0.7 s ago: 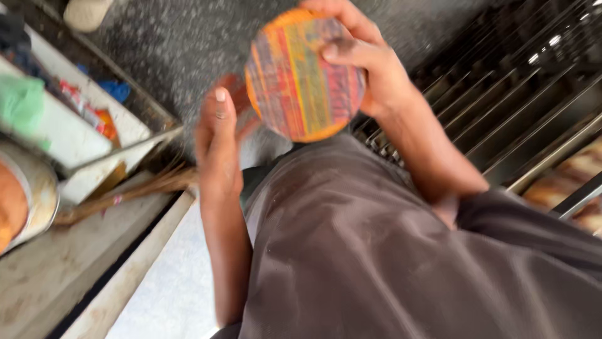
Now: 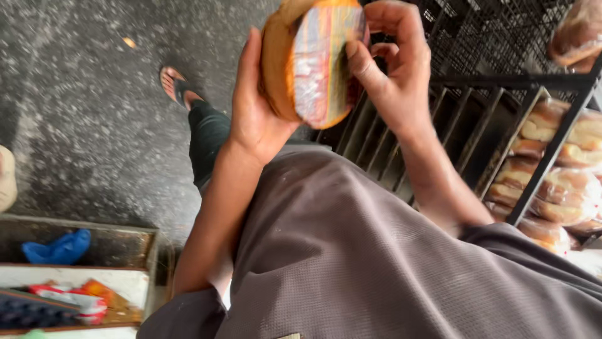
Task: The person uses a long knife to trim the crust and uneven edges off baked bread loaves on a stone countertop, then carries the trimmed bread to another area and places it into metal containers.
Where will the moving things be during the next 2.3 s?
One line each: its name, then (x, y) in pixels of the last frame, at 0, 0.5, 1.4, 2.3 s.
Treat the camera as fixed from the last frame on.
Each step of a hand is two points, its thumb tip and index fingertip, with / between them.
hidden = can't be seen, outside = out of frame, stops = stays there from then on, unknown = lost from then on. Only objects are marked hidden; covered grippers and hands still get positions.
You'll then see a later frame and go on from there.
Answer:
round golden bread loaf: (299, 62) outside hidden hidden
colorful printed paper liner: (328, 64) outside hidden hidden
left hand: (243, 41)/(298, 25) outside unknown
right hand: (347, 50)/(365, 18) outside unknown

